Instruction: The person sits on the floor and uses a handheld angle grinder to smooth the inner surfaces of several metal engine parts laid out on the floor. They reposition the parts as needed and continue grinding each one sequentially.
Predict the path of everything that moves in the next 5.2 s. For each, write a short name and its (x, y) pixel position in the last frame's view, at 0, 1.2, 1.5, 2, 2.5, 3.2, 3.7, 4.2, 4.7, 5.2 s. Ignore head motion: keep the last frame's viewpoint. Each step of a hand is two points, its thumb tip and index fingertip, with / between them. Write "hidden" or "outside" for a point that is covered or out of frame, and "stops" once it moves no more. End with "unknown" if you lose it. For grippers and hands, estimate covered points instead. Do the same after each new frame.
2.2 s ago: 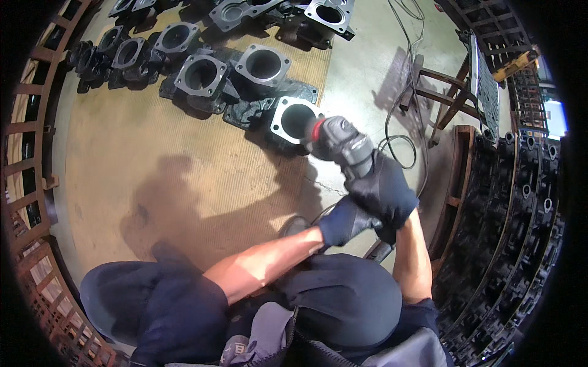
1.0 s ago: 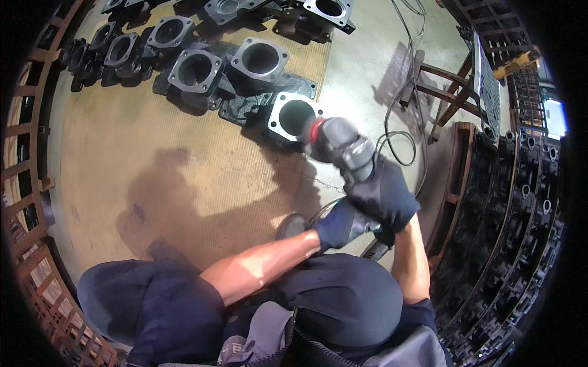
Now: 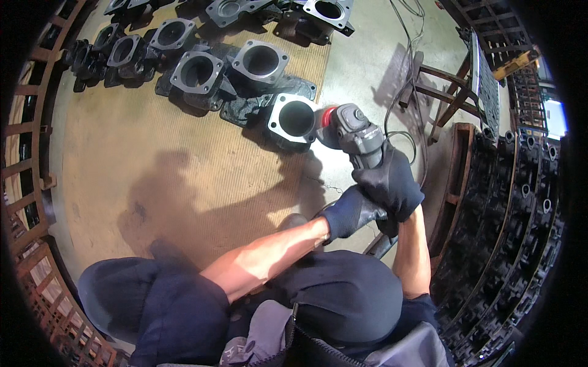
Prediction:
grey angle grinder with red wire brush: (367, 150) (416, 74) (430, 110) (363, 148) (335, 143) (335, 141) (356, 149) (349, 152) (327, 139) (331, 142)
left hand: (386, 217)/(388, 200) (309, 67)/(315, 58) (246, 123)/(252, 122) (348, 227)/(355, 211) (362, 195)/(367, 197) (357, 191)/(368, 191) (350, 207)/(360, 202) (350, 209)/(354, 207) (336, 203)/(344, 201) (340, 204)/(343, 205)
right hand: (361, 171)/(369, 157) (400, 50)/(400, 52) (419, 130)/(426, 102) (363, 167)/(368, 139) (341, 166)/(349, 145) (340, 163)/(351, 144) (349, 167)/(362, 151) (351, 166)/(358, 151) (334, 161)/(342, 143) (328, 164)/(339, 152)

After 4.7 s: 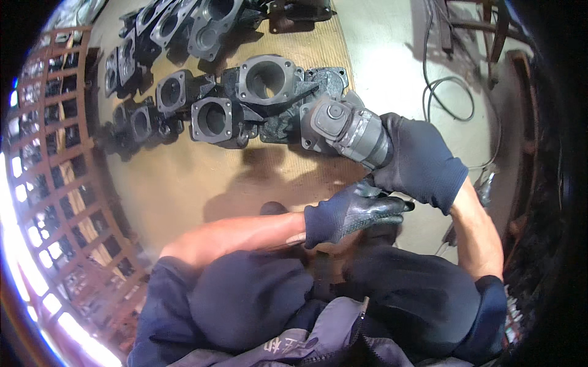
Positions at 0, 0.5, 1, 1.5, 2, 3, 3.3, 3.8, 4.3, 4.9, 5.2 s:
grey angle grinder with red wire brush: (369, 144) (375, 147) (382, 97) (338, 101) (313, 100) (320, 50) (335, 102) (347, 69) (349, 68) (352, 114) (355, 101)
left hand: (394, 218)/(404, 210) (397, 220)/(404, 214) (425, 194)/(426, 164) (412, 160)/(410, 135) (388, 142)/(394, 117) (402, 115)/(402, 100) (410, 164)/(412, 144) (412, 140)/(411, 124) (419, 148)/(418, 137) (416, 182)/(421, 165) (416, 176)/(419, 160)
right hand: (382, 173)/(389, 143) (375, 180)/(388, 154) (376, 146)/(385, 121) (326, 136)/(345, 98) (308, 129)/(325, 94) (325, 79)/(334, 57) (326, 137)/(342, 103) (343, 102)/(355, 77) (351, 105)/(349, 82) (351, 143)/(354, 115) (349, 140)/(359, 113)

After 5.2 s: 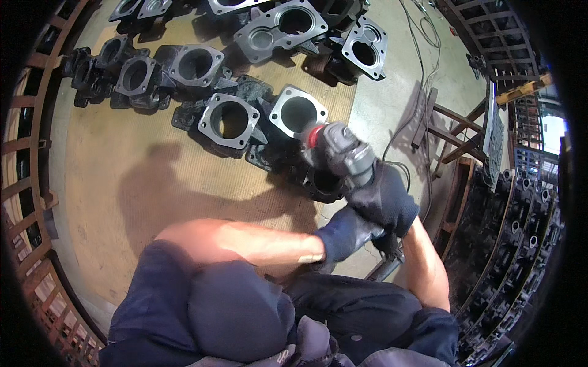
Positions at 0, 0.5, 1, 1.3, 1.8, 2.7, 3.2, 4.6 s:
grey angle grinder with red wire brush: (357, 165) (350, 170) (333, 119) (308, 133) (261, 122) (253, 121) (279, 168) (261, 113)
left hand: (382, 230)/(383, 219) (381, 227)/(385, 211) (372, 187)/(373, 169) (358, 197)/(357, 180) (328, 169)/(332, 165) (314, 173)/(319, 161) (335, 223)/(342, 202) (319, 161)/(324, 160)
right hand: (350, 193)/(357, 175) (344, 195)/(355, 173) (326, 148)/(336, 131) (307, 162)/(318, 141) (263, 148)/(272, 124) (254, 149)/(266, 125) (281, 198)/(290, 169) (263, 137)/(275, 115)

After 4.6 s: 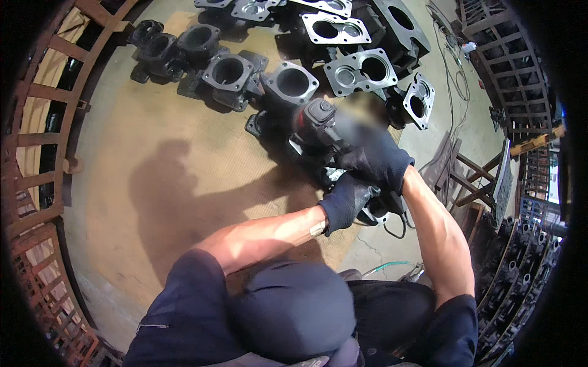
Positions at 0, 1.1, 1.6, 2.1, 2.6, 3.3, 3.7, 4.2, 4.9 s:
grey angle grinder with red wire brush: (342, 140) (309, 90) (343, 95) (312, 110) (352, 121) (347, 123) (340, 122) (354, 129) (320, 96)
left hand: (381, 188)/(383, 188) (352, 140)/(359, 130) (379, 145)/(384, 137) (362, 156)/(367, 151) (390, 171)/(388, 165) (392, 174)/(392, 173) (386, 171)/(385, 169) (395, 185)/(394, 177) (369, 149)/(368, 140)
right hand: (344, 161)/(351, 144) (310, 105)/(318, 94) (344, 115)/(347, 102) (320, 129)/(324, 110) (350, 137)/(356, 121) (352, 144)/(356, 127) (347, 142)/(352, 124) (355, 149)/(358, 129) (323, 117)/(327, 101)

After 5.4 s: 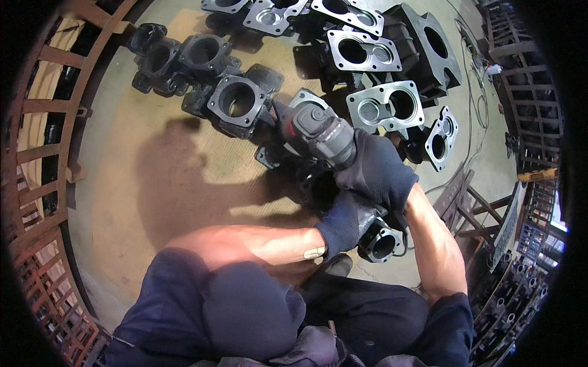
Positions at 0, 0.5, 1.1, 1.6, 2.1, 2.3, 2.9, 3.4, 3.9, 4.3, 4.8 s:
grey angle grinder with red wire brush: (337, 145) (358, 132) (316, 116) (260, 86) (261, 86) (263, 87) (265, 97) (272, 123) (277, 127) (308, 119) (308, 118)
left hand: (384, 204)/(385, 196) (392, 199)/(395, 193) (370, 180)/(371, 172) (323, 144)/(327, 140) (320, 149)/(329, 144) (320, 148)/(331, 142) (327, 157)/(331, 150) (337, 181)/(344, 176) (343, 184)/(348, 176) (363, 184)/(363, 175) (360, 183)/(362, 179)
right hand: (343, 175)/(350, 150) (358, 163)/(366, 142) (316, 147)/(326, 125) (260, 115)/(272, 98) (261, 117)/(270, 97) (259, 118)/(269, 97) (263, 131)/(271, 108) (273, 154)/(282, 126) (279, 161)/(290, 132) (307, 151)/(318, 125) (302, 149)/(311, 125)

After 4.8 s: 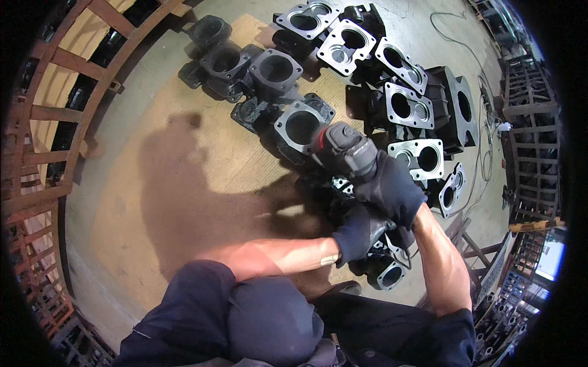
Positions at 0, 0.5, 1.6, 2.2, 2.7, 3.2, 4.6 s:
grey angle grinder with red wire brush: (361, 160) (339, 119) (348, 152) (332, 175) (358, 146) (359, 159) (313, 99)
left hand: (391, 221)/(392, 218) (376, 185)/(378, 181) (377, 211)/(378, 202) (367, 227)/(368, 222) (381, 214)/(387, 207) (383, 226)/(387, 218) (361, 162)/(363, 160)
right hand: (357, 187)/(364, 167) (343, 149)/(346, 134) (346, 178)/(352, 163) (335, 200)/(342, 184) (358, 168)/(360, 159) (362, 185)/(370, 164) (310, 115)/(317, 96)

